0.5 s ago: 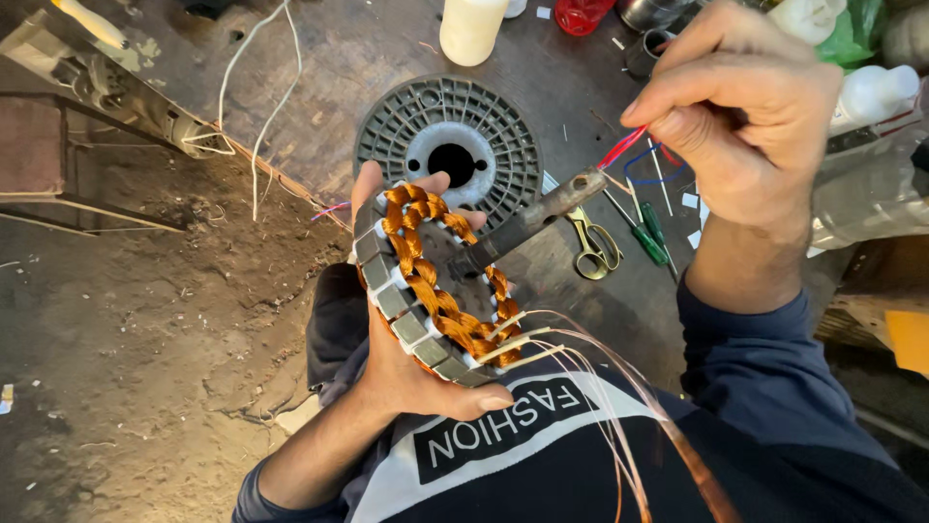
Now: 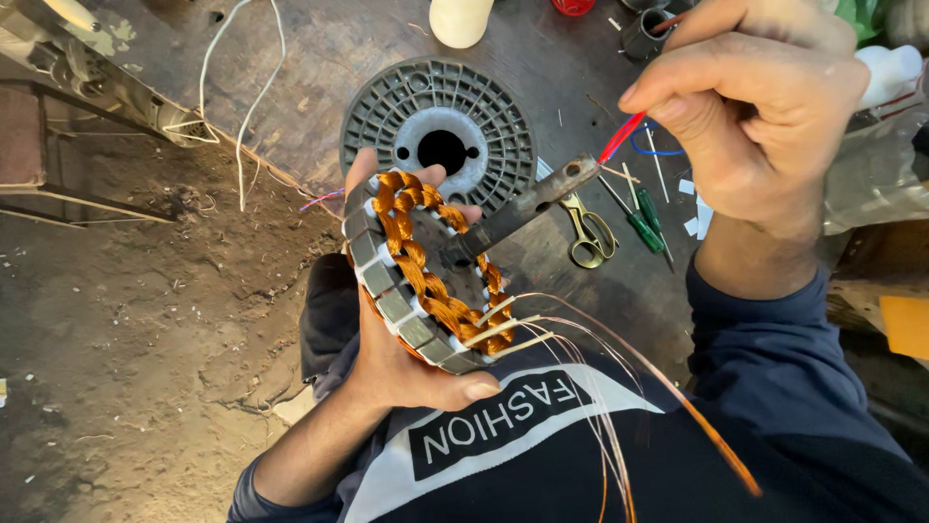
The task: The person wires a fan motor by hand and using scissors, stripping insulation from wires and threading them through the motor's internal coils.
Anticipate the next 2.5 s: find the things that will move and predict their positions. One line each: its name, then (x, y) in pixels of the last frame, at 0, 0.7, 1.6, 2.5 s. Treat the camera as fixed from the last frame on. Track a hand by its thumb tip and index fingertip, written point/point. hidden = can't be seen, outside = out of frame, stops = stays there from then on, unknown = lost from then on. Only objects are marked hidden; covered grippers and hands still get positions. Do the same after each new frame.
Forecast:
copper-wound fan motor stator with shaft: (431, 270) (422, 257) (433, 249) (434, 237)
red and blue insulated wires: (630, 128) (635, 153) hidden (624, 135)
left hand: (485, 379)/(362, 170) (457, 364)/(399, 172) (453, 331)/(408, 176) (467, 325)/(400, 169)
right hand: (642, 100)/(641, 93) (604, 159)/(616, 143) (606, 163)/(604, 150) (615, 152)/(609, 115)

